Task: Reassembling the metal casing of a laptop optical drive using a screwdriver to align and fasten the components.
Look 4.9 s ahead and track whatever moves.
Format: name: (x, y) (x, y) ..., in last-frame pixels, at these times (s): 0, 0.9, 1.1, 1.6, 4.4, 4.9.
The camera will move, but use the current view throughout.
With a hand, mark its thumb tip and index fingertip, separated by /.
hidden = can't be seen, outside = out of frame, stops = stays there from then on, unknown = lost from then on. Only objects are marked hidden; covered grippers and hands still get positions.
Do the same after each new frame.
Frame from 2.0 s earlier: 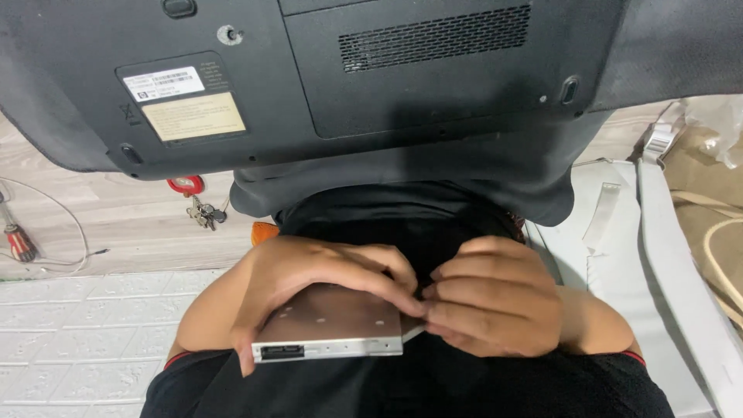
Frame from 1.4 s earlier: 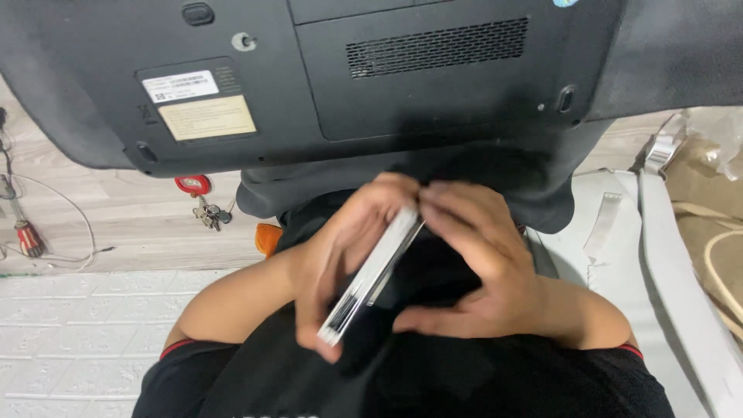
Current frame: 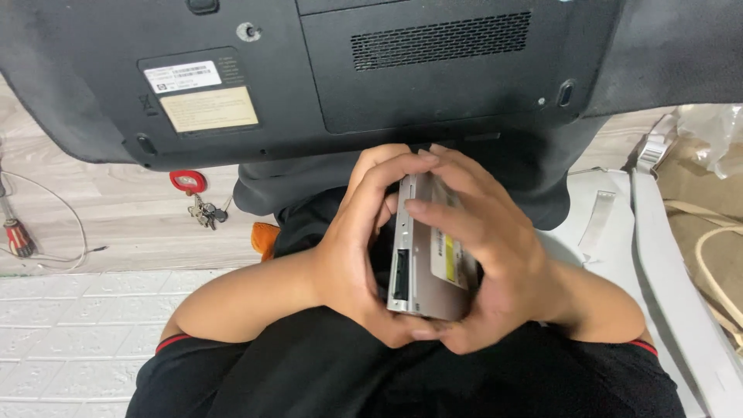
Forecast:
silver laptop optical drive: (427, 250) (429, 237) (424, 250) (431, 267) (325, 182) (311, 154)
left hand: (424, 334)/(424, 161) (440, 292)/(416, 158) (437, 339)/(393, 171) (454, 347)/(472, 301) (369, 275)/(360, 208) (347, 177)/(354, 192)
right hand: (420, 325)/(413, 206) (442, 294)/(406, 172) (445, 306)/(405, 189) (468, 298)/(405, 186) unknown

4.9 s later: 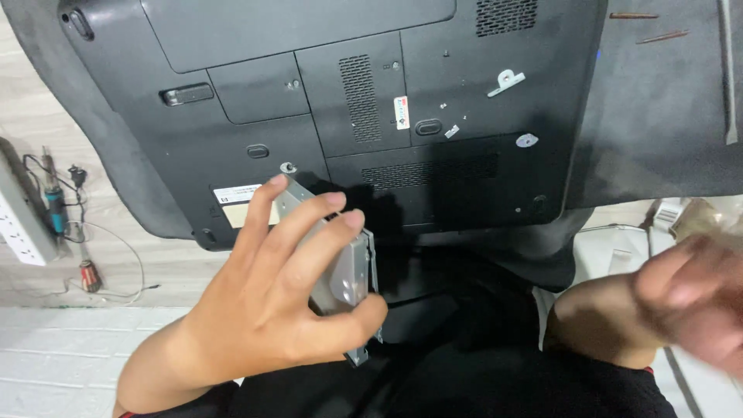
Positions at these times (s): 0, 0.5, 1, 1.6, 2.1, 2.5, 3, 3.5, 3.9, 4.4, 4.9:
silver laptop optical drive: (337, 267) (349, 287) (346, 289) (336, 266) (334, 245) (334, 239) (340, 233) (325, 337) (346, 361) (367, 355) (356, 323)
yellow-handled screwdriver: hidden (504, 371) (500, 372) (465, 351) (482, 270) (542, 241) (497, 284) (638, 280) (486, 337) (503, 341) (475, 300)
left hand: (363, 282)/(368, 299) (378, 307)/(379, 316) (371, 310)/(392, 325) (375, 276)/(395, 295) (359, 288)/(377, 258) (326, 328)/(383, 255) (365, 257)/(376, 255) outside/(321, 387) outside/(328, 364) outside/(381, 363) (295, 389)/(368, 307)
right hand: (671, 279)/(702, 278) (520, 410)/(564, 404) (536, 412)/(571, 402) (505, 417)/(523, 378) (481, 320)/(566, 311) (644, 246)/(534, 224) (548, 318)/(513, 283) outside/(638, 298) (417, 302)/(397, 282) (447, 315)/(435, 306) (422, 275)/(429, 254)

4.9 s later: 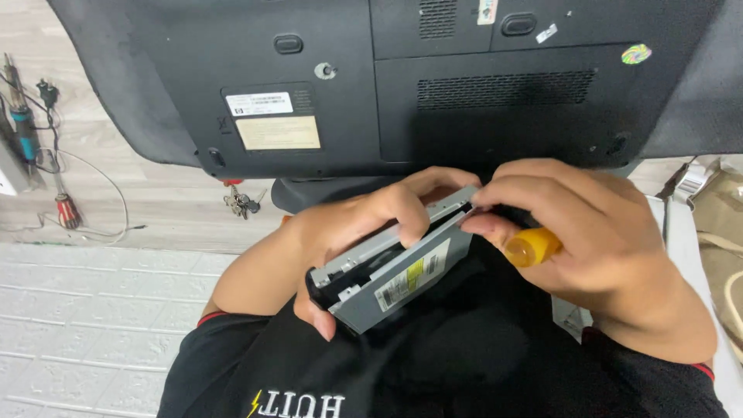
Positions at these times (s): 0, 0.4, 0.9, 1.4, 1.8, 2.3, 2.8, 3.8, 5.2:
silver laptop optical drive: (395, 262) (398, 278) (421, 293) (450, 254) (453, 297) (446, 304) (450, 304) (433, 312) (467, 297)
yellow-handled screwdriver: (532, 246) (493, 300) (502, 362) (486, 260) (490, 291) (482, 320) (495, 318) (466, 379) (550, 358)
left hand: (325, 330)/(416, 244) (349, 368)/(424, 265) (368, 382)/(442, 226) (409, 360)/(427, 337) (398, 383)/(464, 174) (443, 360)/(506, 256) (447, 338)/(508, 260) (381, 398)/(476, 212) (435, 384)/(512, 242)
right hand: (470, 216)/(479, 193) (420, 314)/(422, 277) (464, 321)/(437, 299) (443, 374)/(474, 164) (414, 348)/(449, 292) (423, 355)/(441, 332) (432, 366)/(446, 322) (419, 362)/(413, 324) (483, 325)/(479, 310)

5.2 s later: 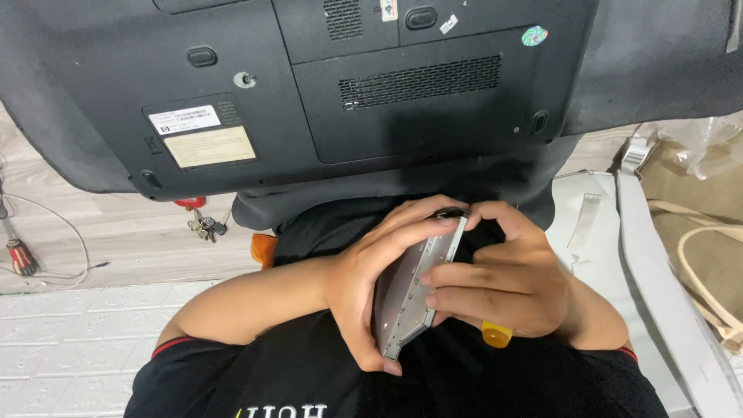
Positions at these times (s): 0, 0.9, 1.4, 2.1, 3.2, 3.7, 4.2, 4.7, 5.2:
silver laptop optical drive: (416, 284) (418, 276) (404, 263) (398, 249) (403, 289) (393, 275) (390, 254) (403, 247) (415, 278)
yellow-handled screwdriver: (497, 332) (473, 350) (449, 348) (454, 303) (444, 275) (424, 262) (422, 237) (426, 226) (430, 255)
left hand: (394, 374)/(449, 226) (391, 354)/(449, 213) (381, 310)/(443, 187) (376, 297)/(432, 175) (400, 387)/(349, 169) (406, 333)/(377, 189) (393, 285)/(392, 192) (440, 311)/(354, 204) (443, 307)/(380, 308)
right hand: (434, 310)/(429, 296) (444, 325)/(417, 307) (418, 320)/(394, 300) (430, 262)/(406, 258) (427, 370)/(390, 224) (406, 345)/(388, 214) (405, 300)/(390, 198) (418, 265)/(389, 195) (427, 305)/(384, 217)

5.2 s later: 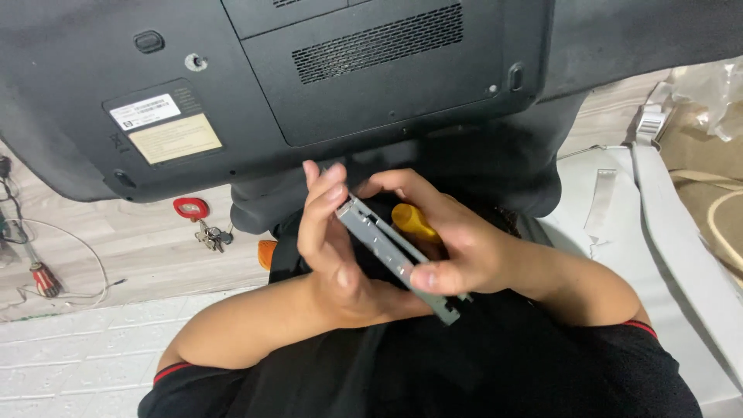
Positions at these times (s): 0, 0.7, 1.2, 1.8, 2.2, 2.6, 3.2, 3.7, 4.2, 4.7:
silver laptop optical drive: (397, 250) (417, 269) (430, 258) (439, 237) (421, 254) (351, 227) (341, 200) (295, 192) (234, 184) (254, 199)
yellow-handled screwdriver: (413, 224) (441, 225) (476, 217) (501, 218) (720, 296) (621, 295) (508, 278) (582, 175) (635, 30) (617, 131)
left hand: (434, 283)/(349, 276) (420, 333)/(423, 290) (426, 327)/(442, 282) (440, 326)/(456, 254) (430, 366)/(440, 291) (383, 257)/(378, 265) (378, 238)/(372, 245) (286, 318)/(317, 227) unknown
right hand: (409, 275)/(365, 191) (427, 323)/(398, 181) (447, 291)/(435, 183) (453, 266)/(451, 189) (676, 319)/(620, 275) (645, 336)/(670, 331) (540, 297)/(512, 336) (465, 302)/(536, 232) unknown

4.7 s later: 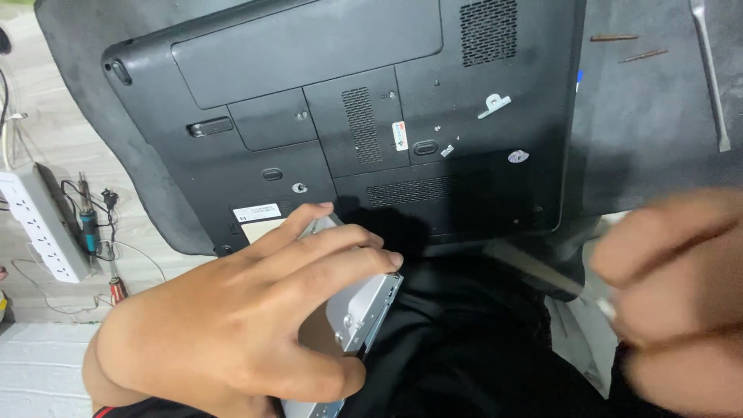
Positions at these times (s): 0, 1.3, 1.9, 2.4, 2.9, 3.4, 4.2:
silver laptop optical drive: (346, 311) (394, 359) (407, 350) (399, 350) (397, 355) (406, 340) (423, 381)
yellow-handled screwdriver: (606, 307) (477, 368) (472, 363) (467, 359) (479, 360) (453, 402) (459, 376)
left hand: (319, 353)/(339, 368) (361, 417)/(397, 372) (364, 389)/(416, 354) (357, 387)/(438, 315) (375, 367)/(482, 282) (392, 246)/(468, 274) outside/(386, 290)
right hand: outside/(647, 408) (439, 356)/(427, 342) (452, 346)/(461, 329) (468, 334)/(457, 330) (451, 344)/(476, 316) outside/(431, 332) outside/(409, 285)

